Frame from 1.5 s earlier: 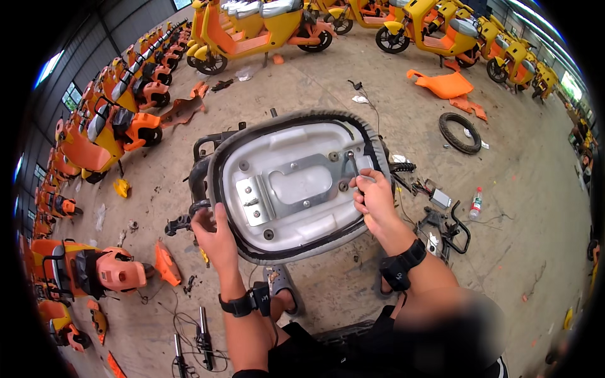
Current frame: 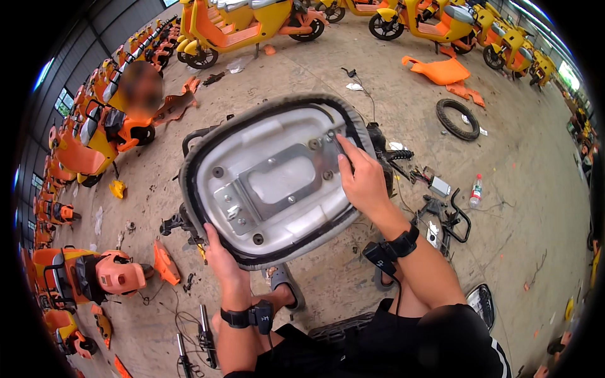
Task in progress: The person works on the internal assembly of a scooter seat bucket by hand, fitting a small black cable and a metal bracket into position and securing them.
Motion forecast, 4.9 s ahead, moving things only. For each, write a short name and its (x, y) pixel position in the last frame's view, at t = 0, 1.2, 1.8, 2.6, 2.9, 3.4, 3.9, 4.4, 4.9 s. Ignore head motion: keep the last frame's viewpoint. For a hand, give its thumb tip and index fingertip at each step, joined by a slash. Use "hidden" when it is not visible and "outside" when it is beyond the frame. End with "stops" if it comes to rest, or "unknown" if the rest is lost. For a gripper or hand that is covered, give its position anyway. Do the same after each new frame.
dark offset ring wrench: (344, 151) (346, 157) (347, 156) (334, 161) (331, 160) (360, 150) (350, 152) (349, 157) (347, 158)
right hand: (342, 156)/(342, 138) (348, 161)/(343, 143) (351, 159)/(348, 145) (333, 164)/(333, 162) (331, 162)/(330, 161) (362, 156)/(358, 143) (356, 155)/(347, 141) (348, 157)/(349, 156) (350, 159)/(348, 154)

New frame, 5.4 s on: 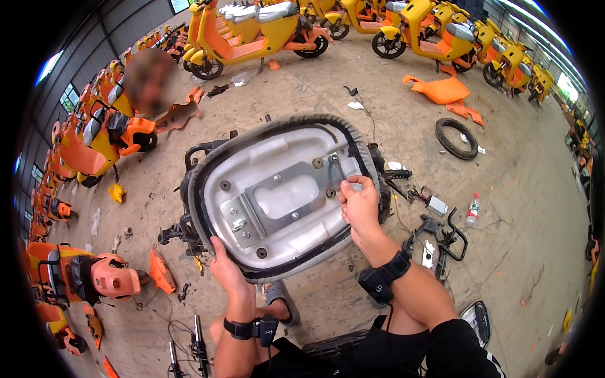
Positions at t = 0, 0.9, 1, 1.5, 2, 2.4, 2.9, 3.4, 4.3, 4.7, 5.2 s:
dark offset ring wrench: (342, 179) (351, 168) (357, 168) (352, 177) (350, 180) (353, 182) (349, 184) (349, 182) (379, 169) (361, 177) (365, 171)
left hand: (212, 237)/(223, 230) (216, 236)/(231, 230) (215, 235)/(229, 230) (216, 234)/(226, 226) (214, 235)/(224, 227) (210, 236)/(224, 224) (209, 235)/(222, 224) (211, 235)/(227, 229) (216, 239)/(231, 230) (217, 239)/(236, 230) (218, 238)/(236, 229)
right hand: (343, 183)/(347, 180) (353, 173)/(347, 172) (360, 174)/(355, 170) (357, 182)/(349, 165) (353, 181)/(352, 169) (358, 183)/(355, 174) (351, 182)/(346, 181) (354, 183)/(349, 185) (381, 166)/(376, 164) (365, 179)/(361, 172) (367, 176)/(362, 162)

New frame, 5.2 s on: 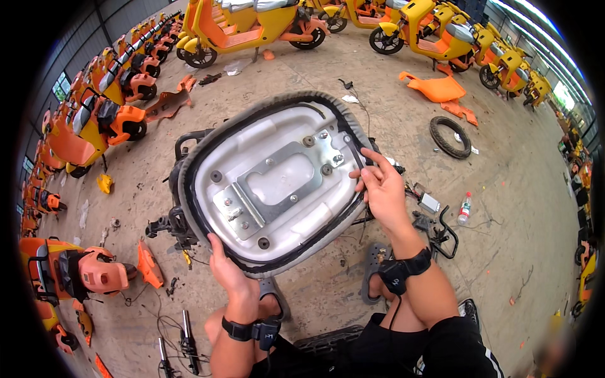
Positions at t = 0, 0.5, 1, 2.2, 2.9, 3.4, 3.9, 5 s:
dark offset ring wrench: (363, 165) (340, 163) (343, 163) (343, 167) (348, 165) (353, 164) (351, 165) (347, 169)
left hand: (208, 233)/(227, 223) (212, 233)/(225, 223) (211, 233)/(226, 222) (211, 233)/(223, 221) (213, 232)/(225, 219) (219, 231)/(237, 225) (221, 229)/(237, 224) (214, 232)/(232, 225)
right hand: (365, 170)/(360, 156) (342, 167)/(343, 159) (342, 166)/(347, 161) (344, 170)/(344, 159) (346, 168)/(348, 160) (349, 166)/(355, 157) (349, 166)/(353, 158) (344, 170)/(350, 162)

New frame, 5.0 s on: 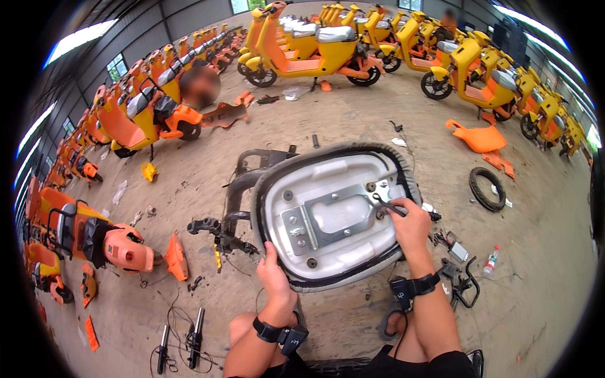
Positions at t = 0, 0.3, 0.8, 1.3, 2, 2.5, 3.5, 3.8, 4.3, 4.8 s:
grey scooter seat with white underside and metal bracket: (336, 215) (334, 215) (332, 213) (331, 213) (331, 212) (330, 211) (324, 206) (325, 206) (326, 211) (335, 214)
dark offset ring wrench: (392, 209) (392, 209) (391, 208) (391, 206) (389, 207) (388, 208) (382, 203) (383, 207) (385, 209) (402, 209)
left hand: (265, 242)/(281, 240) (265, 242)/(279, 240) (263, 241)/(277, 235) (261, 240)/(279, 237) (261, 240)/(278, 237) (258, 239)/(273, 235) (254, 234)/(265, 228) (256, 234)/(265, 231) (255, 238)/(268, 229) (264, 241)/(279, 237)
right hand: (390, 209)/(396, 203) (389, 207)/(394, 201) (389, 209)/(393, 203) (391, 210)/(394, 203) (386, 209)/(392, 203) (384, 210)/(388, 203) (380, 208)/(384, 204) (384, 205)/(389, 201) (381, 209)/(385, 202) (395, 212)/(401, 208)

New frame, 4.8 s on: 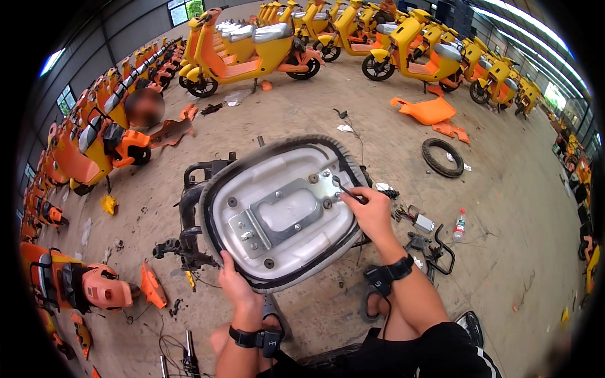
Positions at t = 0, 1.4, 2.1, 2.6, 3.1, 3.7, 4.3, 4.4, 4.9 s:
grey scooter seat with white underside and metal bracket: (285, 212) (285, 208) (281, 225) (281, 229) (279, 227) (281, 210) stops
dark offset ring wrench: (351, 194) (355, 207) (310, 354) (314, 375) (311, 365) (327, 218) (351, 198) (352, 194) (357, 202)
left hand: (222, 251)/(236, 244) (222, 247)/(236, 241) (223, 243)/(235, 231) (226, 244)/(236, 232) (225, 244)/(238, 232) (216, 249)/(227, 239) stops
right hand: (344, 198)/(350, 193) (356, 210)/(354, 196) (323, 355)/(301, 351) (331, 377)/(311, 372) (328, 362)/(308, 354) (327, 222)/(327, 211) (348, 203)/(350, 196) (348, 199)/(351, 193) (358, 206)/(356, 196)

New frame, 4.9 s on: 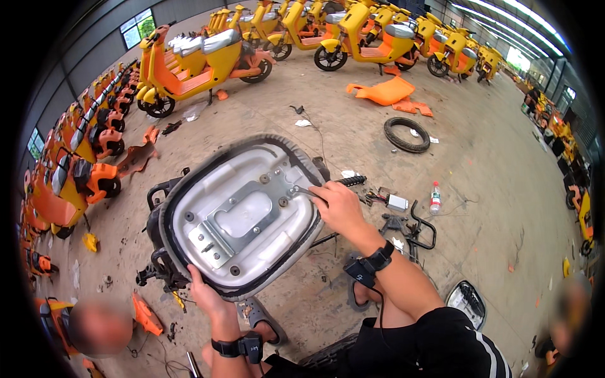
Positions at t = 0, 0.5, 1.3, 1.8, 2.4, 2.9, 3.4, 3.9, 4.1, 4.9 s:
grey scooter seat with white underside and metal bracket: (241, 215) (242, 216) (245, 214) (245, 215) (246, 218) (243, 220) (243, 220) (243, 220) (243, 220) (229, 202)
dark offset ring wrench: (314, 195) (312, 195) (311, 201) (291, 215) (332, 190) (328, 188) (284, 223) (258, 250) (257, 244) (182, 207)
left hand: (188, 265)/(199, 256) (188, 265)/(202, 256) (190, 264)/(202, 254) (187, 264)/(198, 253) (188, 277)/(170, 271) (214, 276)/(211, 269) (237, 269)/(230, 261) (255, 268)/(245, 261) (245, 265)/(239, 260) (172, 229)/(169, 222)
right hand: (315, 199)/(312, 189) (312, 198)/(306, 191) (307, 202)/(306, 191) (289, 201)/(294, 190) (335, 178)/(341, 169) (329, 176)/(331, 169) (289, 207)/(280, 217) (268, 235)/(258, 242) (291, 207)/(284, 203) (306, 209)/(304, 219)

